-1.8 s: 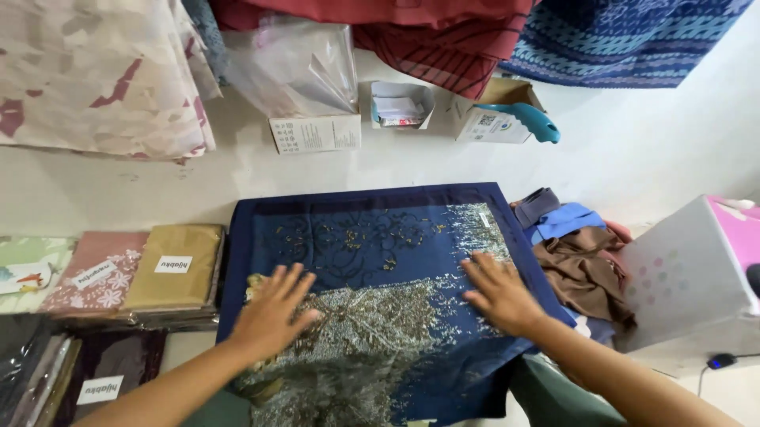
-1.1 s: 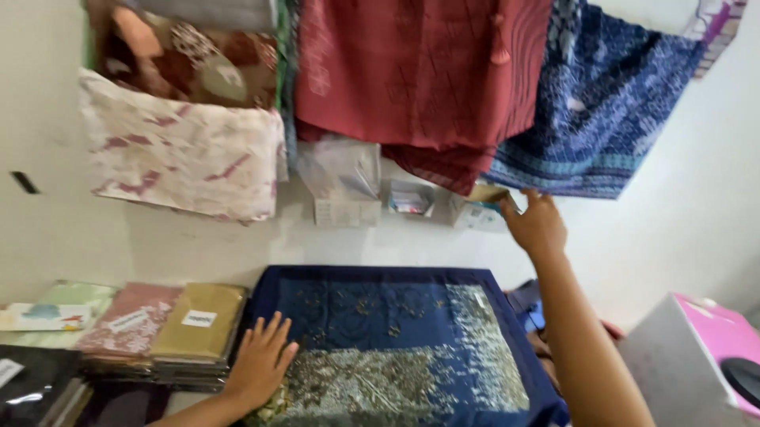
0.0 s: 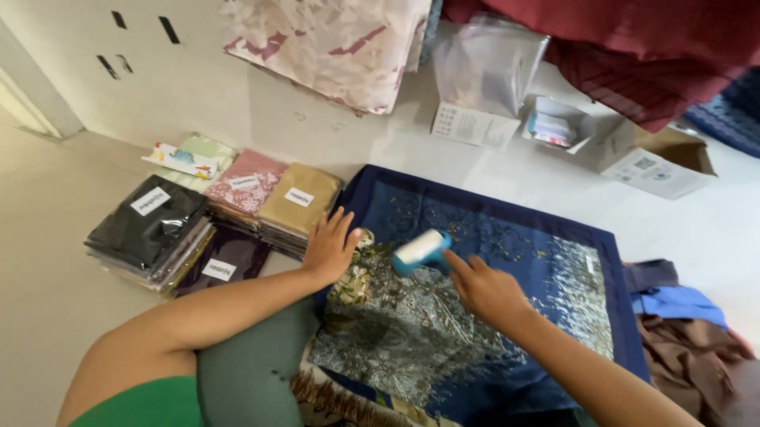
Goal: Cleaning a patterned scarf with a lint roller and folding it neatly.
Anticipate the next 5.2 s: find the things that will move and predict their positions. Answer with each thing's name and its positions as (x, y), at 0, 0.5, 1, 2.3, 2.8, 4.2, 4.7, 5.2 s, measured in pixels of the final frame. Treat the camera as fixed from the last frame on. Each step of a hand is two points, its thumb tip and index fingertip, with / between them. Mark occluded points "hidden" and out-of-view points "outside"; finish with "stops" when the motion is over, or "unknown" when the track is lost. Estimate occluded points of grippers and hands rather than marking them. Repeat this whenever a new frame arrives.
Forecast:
teal lint roller: (430, 253) (406, 236) (463, 269) (486, 204) (539, 337) (557, 228) (595, 333) (598, 239)
left hand: (358, 228)/(351, 213) (368, 243)/(364, 216) (393, 268)/(386, 240) (395, 263)/(389, 235) (396, 266)/(391, 238) (544, 304)/(564, 311) unknown
right hand: (455, 276)/(444, 249) (431, 248)/(422, 229) (491, 285)/(481, 264) (507, 223)/(507, 204) (573, 330)/(570, 330) (583, 249)/(589, 230) (641, 332)/(639, 330) (615, 266)/(622, 250)

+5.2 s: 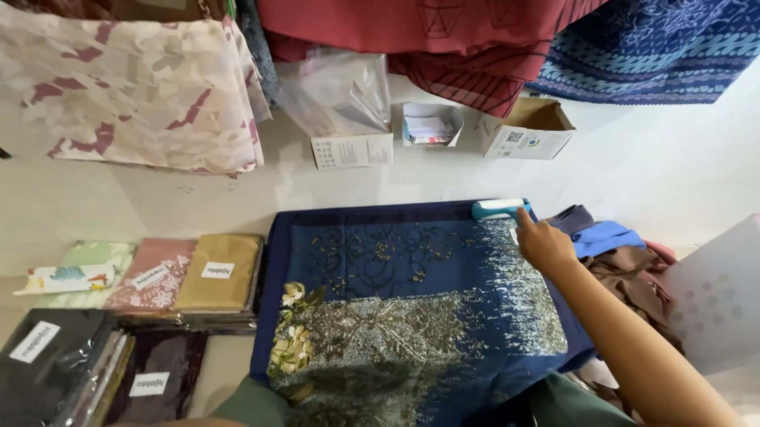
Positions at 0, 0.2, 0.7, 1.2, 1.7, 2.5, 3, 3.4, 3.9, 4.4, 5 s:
navy floral patterned scarf: (410, 314) (410, 314) (410, 314) (410, 314) (410, 314) (410, 314) (410, 314) (404, 324) (406, 322) (412, 324) (404, 347)
teal lint roller: (503, 209) (516, 252) (363, 321) (521, 314) (569, 169) (532, 130) stops
right hand: (519, 233)/(520, 216) (541, 253)/(537, 241) (408, 319)/(381, 304) (570, 325)/(537, 302) (624, 216)/(618, 185) (588, 229)/(572, 227) (585, 377)/(562, 363) (547, 367)/(551, 378) (544, 383)/(560, 385) (555, 386)/(569, 385) (602, 246)/(583, 251)

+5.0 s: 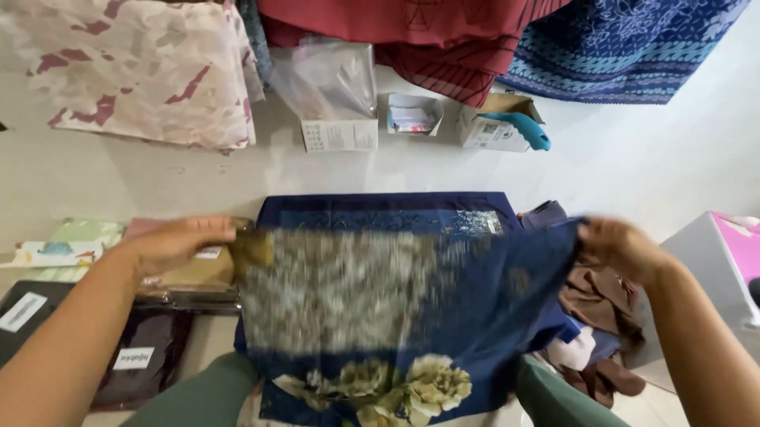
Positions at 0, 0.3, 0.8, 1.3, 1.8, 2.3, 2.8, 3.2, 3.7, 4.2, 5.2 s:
navy floral patterned scarf: (398, 314) (401, 267) (395, 279) stops
teal lint roller: (520, 125) (520, 125) (520, 125) (520, 125) (520, 125) (520, 125) (520, 125) (501, 108) (400, 277) (289, 239) (343, 200)
left hand: (229, 239)/(241, 240) (269, 178)/(262, 178) (288, 202)/(287, 196) (346, 201)/(343, 190) (308, 205)/(299, 192) (336, 276)/(338, 250) (308, 300)/(307, 265) (297, 306)/(298, 274) (283, 289)/(279, 265) (269, 269)/(255, 255) (306, 283)/(296, 257)
right hand: (579, 229)/(563, 235) (536, 170)/(537, 174) (497, 203)/(502, 201) (412, 210)/(411, 196) (485, 207)/(494, 193) (460, 276)/(458, 249) (557, 147)/(554, 157) (519, 122)/(524, 107) (435, 281)/(420, 258) (323, 245)/(307, 229) (360, 214)/(358, 197)

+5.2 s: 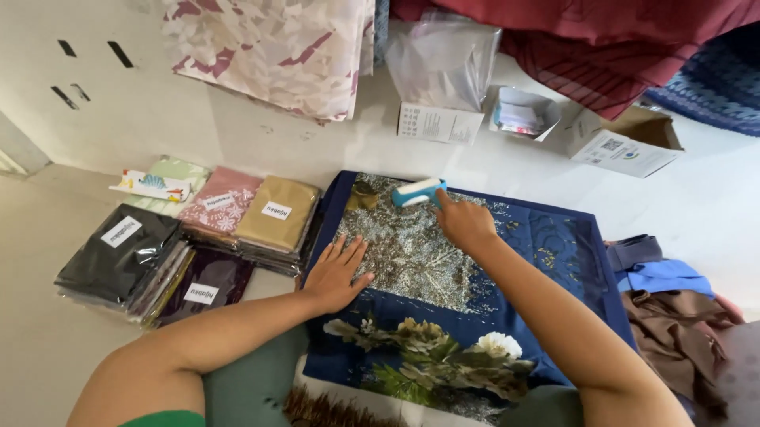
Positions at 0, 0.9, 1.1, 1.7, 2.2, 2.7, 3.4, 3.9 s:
teal lint roller: (422, 193) (476, 198) (484, 221) (528, 246) (546, 273) (564, 248) (604, 339) (587, 225)
right hand: (442, 215)/(442, 196) (494, 216)/(496, 200) (506, 231)/(507, 219) (554, 258)/(557, 249) (572, 273)/(572, 267) (589, 263)/(594, 249) (635, 328)/(631, 324) (611, 233)/(616, 234)

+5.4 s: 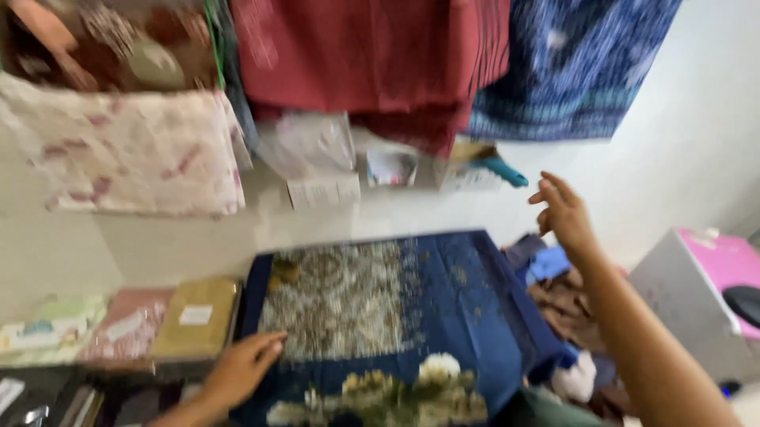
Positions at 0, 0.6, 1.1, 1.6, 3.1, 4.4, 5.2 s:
navy floral patterned scarf: (389, 336) (394, 334) (396, 338) (400, 331) (388, 314) (374, 301) (374, 301)
teal lint roller: (499, 168) (499, 168) (499, 168) (499, 168) (499, 168) (470, 144) (292, 307)
left hand: (278, 351)/(283, 334) (257, 413)/(254, 420) (251, 426)/outside outside (284, 255)/(277, 251) (294, 298)/(286, 279) (249, 332)/(247, 326)
right hand: (545, 187)/(539, 179) (558, 384)/(544, 373) (533, 385)/(546, 393) (555, 393)/(566, 396) (479, 241)/(491, 237) (481, 156)/(487, 140) (325, 315)/(307, 300)

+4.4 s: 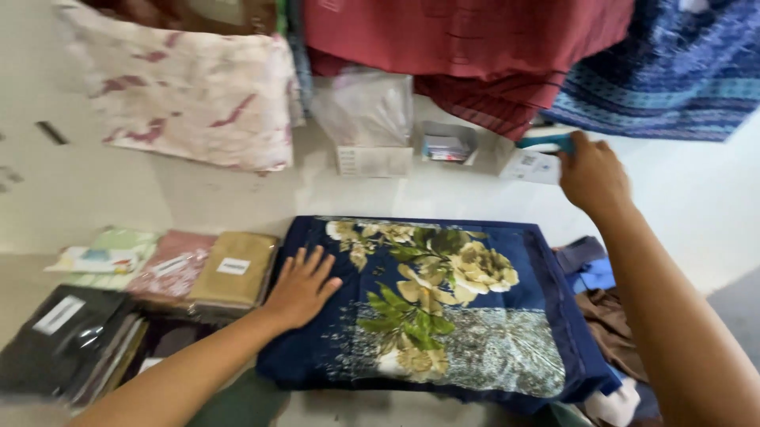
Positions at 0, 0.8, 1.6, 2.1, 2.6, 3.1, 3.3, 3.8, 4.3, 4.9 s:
teal lint roller: (552, 142) (333, 288) (393, 310) (327, 239) (458, 336) (369, 238) (384, 247) (487, 350) (411, 236) (516, 349)
left hand: (336, 282)/(329, 259) (288, 307)/(286, 300) (328, 318)/(324, 290) (319, 315)/(311, 287) (327, 313)/(318, 285) (342, 301)/(335, 273) stops
right hand: (565, 159)/(574, 141) (364, 303)/(348, 285) (417, 316)/(406, 301) (349, 253)/(342, 238) (482, 333)/(468, 320) (391, 255)/(385, 238) (405, 260)/(398, 245) (510, 340)/(501, 334) (430, 253)/(426, 238) (543, 344)/(533, 339)

